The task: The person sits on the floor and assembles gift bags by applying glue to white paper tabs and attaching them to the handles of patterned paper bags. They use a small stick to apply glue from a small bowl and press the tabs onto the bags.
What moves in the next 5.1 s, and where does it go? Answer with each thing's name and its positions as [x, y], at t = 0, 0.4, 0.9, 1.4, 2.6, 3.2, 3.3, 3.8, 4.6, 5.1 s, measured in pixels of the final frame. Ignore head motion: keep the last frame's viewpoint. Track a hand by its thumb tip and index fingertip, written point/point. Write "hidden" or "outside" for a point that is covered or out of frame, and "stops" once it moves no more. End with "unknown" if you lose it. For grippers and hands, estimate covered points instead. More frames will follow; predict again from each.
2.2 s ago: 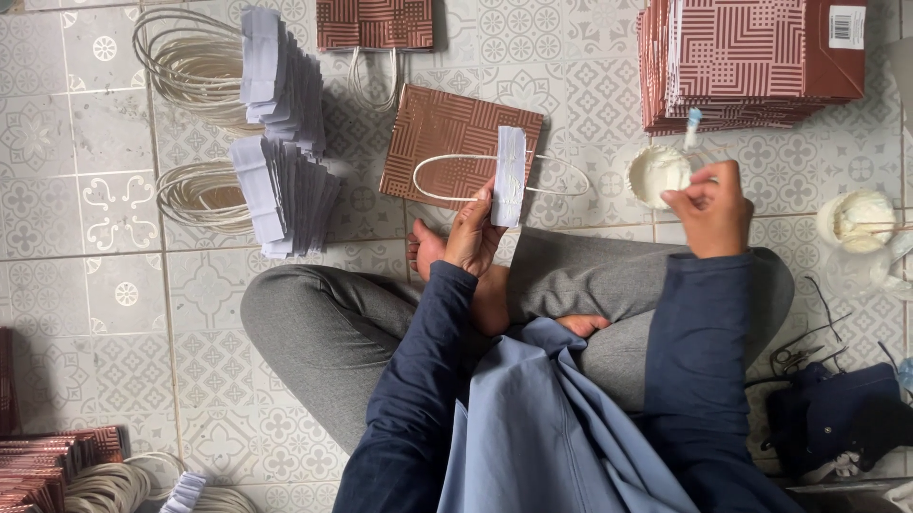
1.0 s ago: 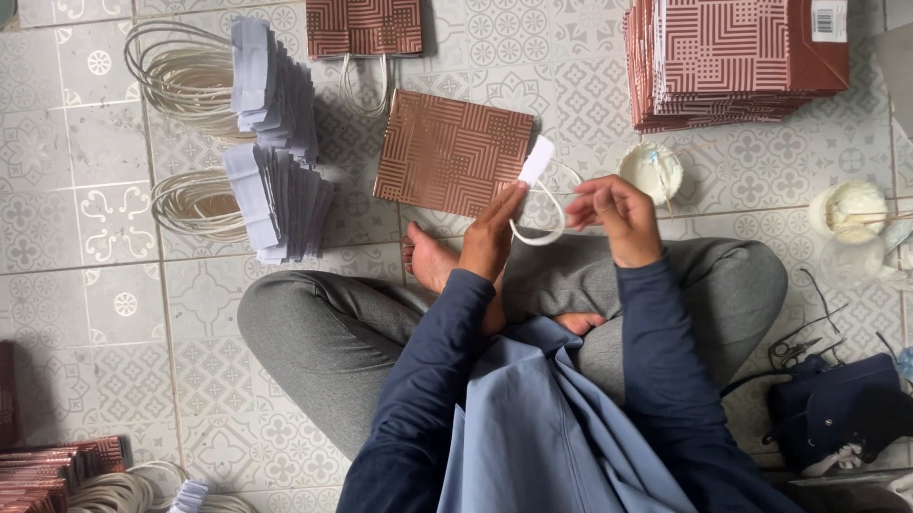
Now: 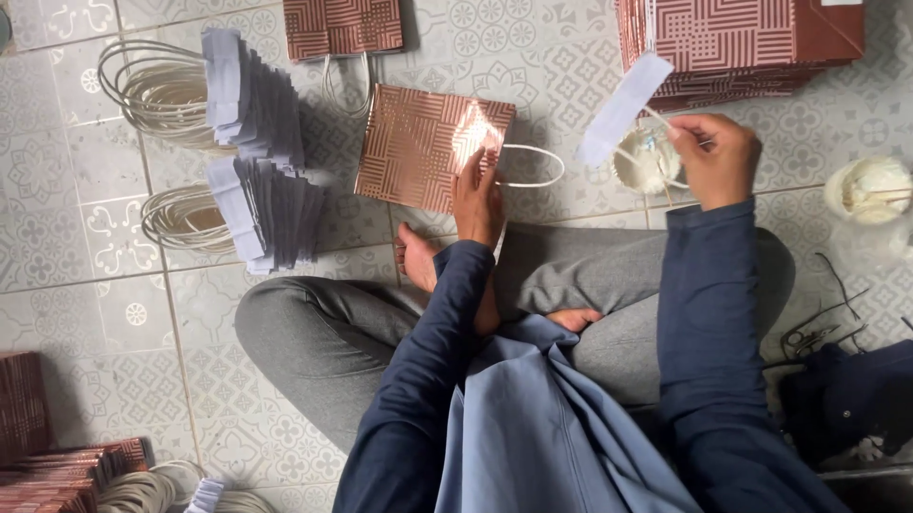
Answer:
white loop handle with paper tab: [639, 123] [541, 193] [518, 169] [519, 174] [515, 180] [515, 181] [515, 182] [519, 183] stops
left hand: [493, 192]/[501, 177] [481, 185]/[484, 182] [480, 192]/[484, 186] [481, 191]/[486, 186] [486, 197]/[485, 170] [486, 198]/[485, 170] [487, 198]/[486, 170] [490, 200]/[487, 172] [465, 184]/[474, 155] [495, 154]/[495, 127]
right hand: [673, 129]/[672, 122] [572, 175]/[561, 170] [543, 157]/[534, 150] [535, 154]/[524, 150] [527, 165]/[518, 163] [529, 165]/[518, 164] [529, 166]/[519, 165] [525, 167]/[517, 163] [530, 169]/[518, 163] [533, 168]/[521, 162]

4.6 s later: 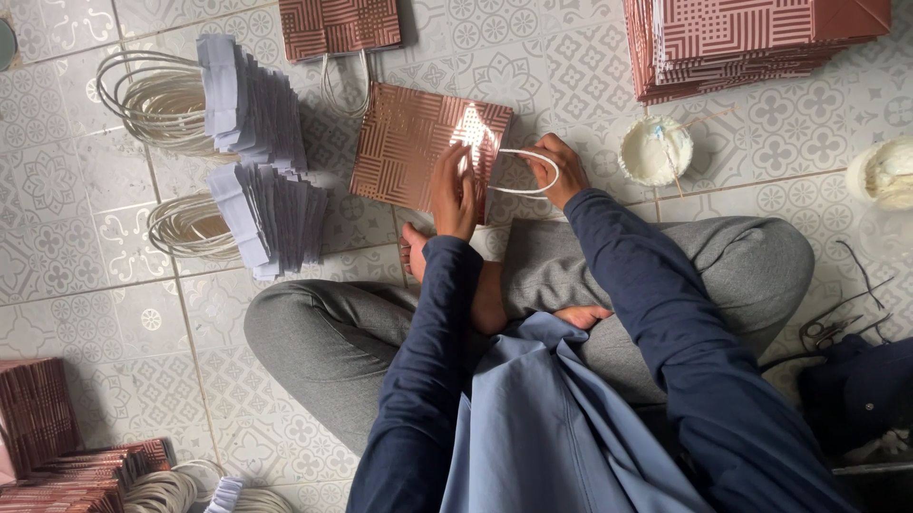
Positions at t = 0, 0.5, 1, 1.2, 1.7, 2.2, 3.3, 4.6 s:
left hand: [462, 177]/[470, 147] [493, 144]/[492, 116] [495, 146]/[493, 118] [496, 146]/[493, 118] [499, 145]/[491, 115] [504, 148]/[494, 115] [527, 109]/[515, 73] [519, 138]/[515, 102]
right hand: [530, 158]/[518, 153] [533, 157]/[520, 152] [534, 158]/[521, 152] [533, 156]/[522, 151] [538, 165]/[536, 130] [547, 157]/[535, 142] [535, 162]/[532, 156] [522, 198]/[521, 193]

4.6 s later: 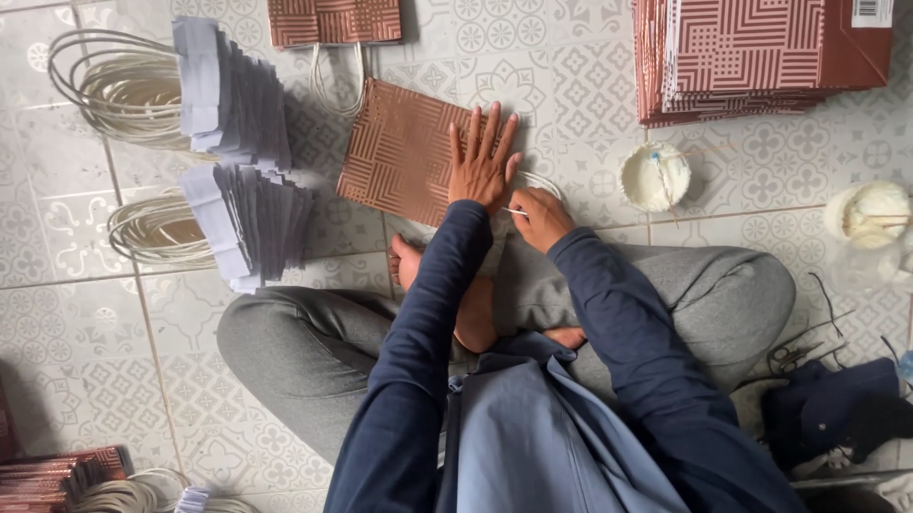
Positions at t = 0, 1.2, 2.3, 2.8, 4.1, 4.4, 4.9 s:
copper patterned paper bag: [424, 154] [421, 154] [470, 156] [426, 11] outside outside outside
white loop handle with paper tab: [529, 195] [525, 197] [537, 232] [480, 126] [339, 61] stops
copper patterned paper bag with barcode: [782, 43] [782, 43] [782, 43] [782, 43] [782, 43] [782, 43] outside
left hand: [521, 153]/[519, 116] [517, 155]/[517, 118] [474, 227]/[428, 210] [379, 93]/[333, 62] outside [652, 10]/outside [696, 65]/[683, 12]
right hand: [516, 212]/[516, 208] [521, 224]/[517, 211] [540, 144]/[533, 129] [518, 27]/outside outside [860, 42]/[901, 7] [857, 59]/[905, 38]

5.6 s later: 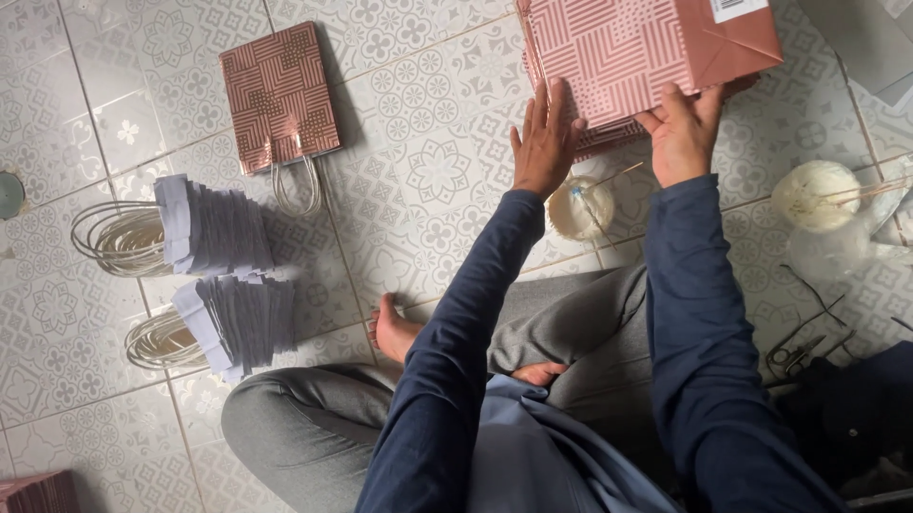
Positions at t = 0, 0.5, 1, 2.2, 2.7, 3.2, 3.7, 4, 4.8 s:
copper patterned paper bag with barcode: [653, 46] [507, 155] [429, 218] [416, 216] stops
white loop handle with paper tab: hidden hidden hidden [213, 324] [206, 325] [186, 339] [346, 328] [396, 326] [446, 281]
white loop handle with paper tab: hidden hidden hidden hidden hidden hidden [353, 333] [403, 334] [452, 290]
left hand: [582, 119]/[559, 80] [443, 174]/[418, 144] [429, 285]/[403, 281] [176, 347]/[142, 349] [171, 356]/[135, 355] [135, 373]/[115, 373] [280, 310]/[288, 291] [334, 297]/[344, 280] [437, 300]/[437, 288]
right hand: [668, 88]/[703, 58] [543, 155]/[548, 98] [425, 176]/[402, 156] [227, 310]/[224, 277] [225, 308]/[202, 275] [191, 317]/[187, 298] [363, 285]/[352, 258] [432, 319]/[421, 285] [472, 283]/[474, 253]

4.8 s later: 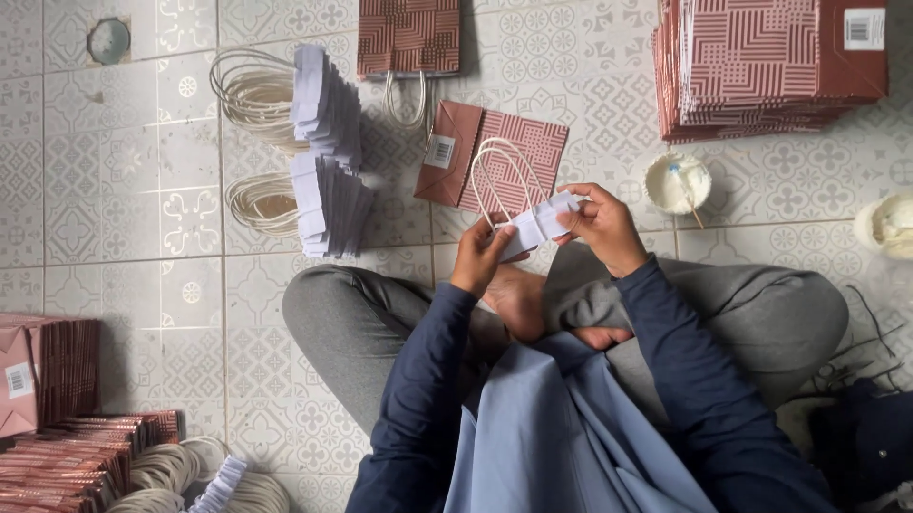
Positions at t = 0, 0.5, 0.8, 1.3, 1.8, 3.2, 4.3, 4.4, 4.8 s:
blue-tipped glue stick: [688, 195] [680, 193] [686, 191] [701, 174] [697, 177] [592, 236] [600, 210] [593, 230] [610, 206]
white loop handle with paper tab: [528, 211] [569, 223] [575, 220] [574, 220] [577, 216] [552, 186] [543, 184] stops
white loop handle with paper tab: [531, 221] [567, 233] [570, 234] [571, 234] [575, 228] [573, 216] stops
left hand: [513, 227]/[514, 219] [555, 223]/[554, 212] [559, 224]/[542, 214] [551, 222]/[556, 224] [564, 222]/[563, 212] [523, 197]/[526, 187] stops
right hand: [557, 215]/[563, 190] [664, 189]/[664, 164] [691, 228]/[706, 200] [710, 172]/[710, 163] [711, 172]/[713, 164] [587, 227]/[583, 224] [595, 209]/[591, 211] [585, 223]/[584, 223] [603, 203]/[599, 203]

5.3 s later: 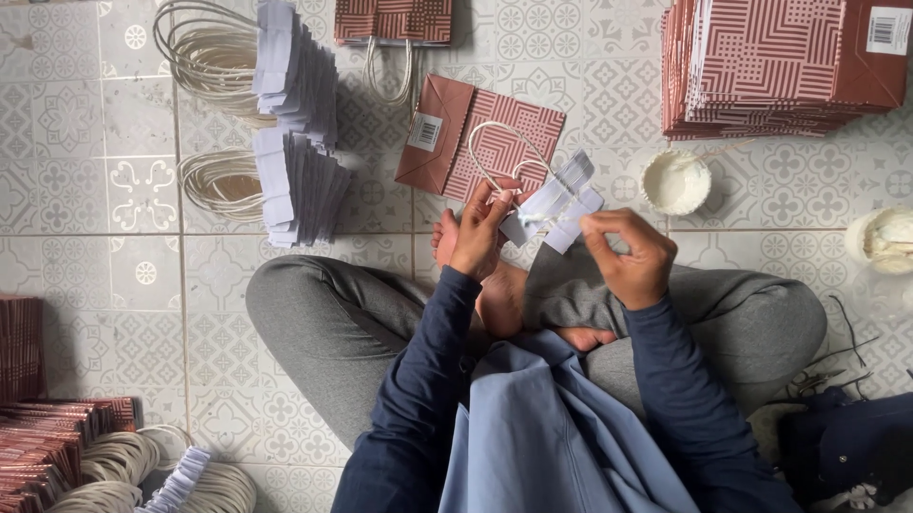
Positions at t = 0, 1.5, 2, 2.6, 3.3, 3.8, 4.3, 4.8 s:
blue-tipped glue stick: [569, 221] [618, 203] [685, 164] [703, 176] [717, 180] [732, 167] [641, 211] [663, 194]
white loop handle with paper tab: [536, 185] [533, 184] [550, 180] [624, 119] [617, 126] stops
white loop handle with paper tab: [564, 215] [562, 217] [567, 214] [565, 213] [565, 214] [559, 202] [547, 185] [516, 211]
left hand: [509, 191]/[513, 183] [503, 192]/[508, 185] [527, 187]/[531, 177] [599, 132]/[575, 112] [555, 221]/[540, 231] [538, 208]/[530, 221] [527, 198]/[516, 189] [521, 190]/[525, 184]
right hand: [584, 220]/[584, 222] [611, 205]/[613, 208] [709, 168]/[712, 168] [708, 174]/[709, 165] [741, 182]/[742, 171] [779, 171]/[778, 177] [658, 212]/[667, 210] [716, 194]/[722, 193]

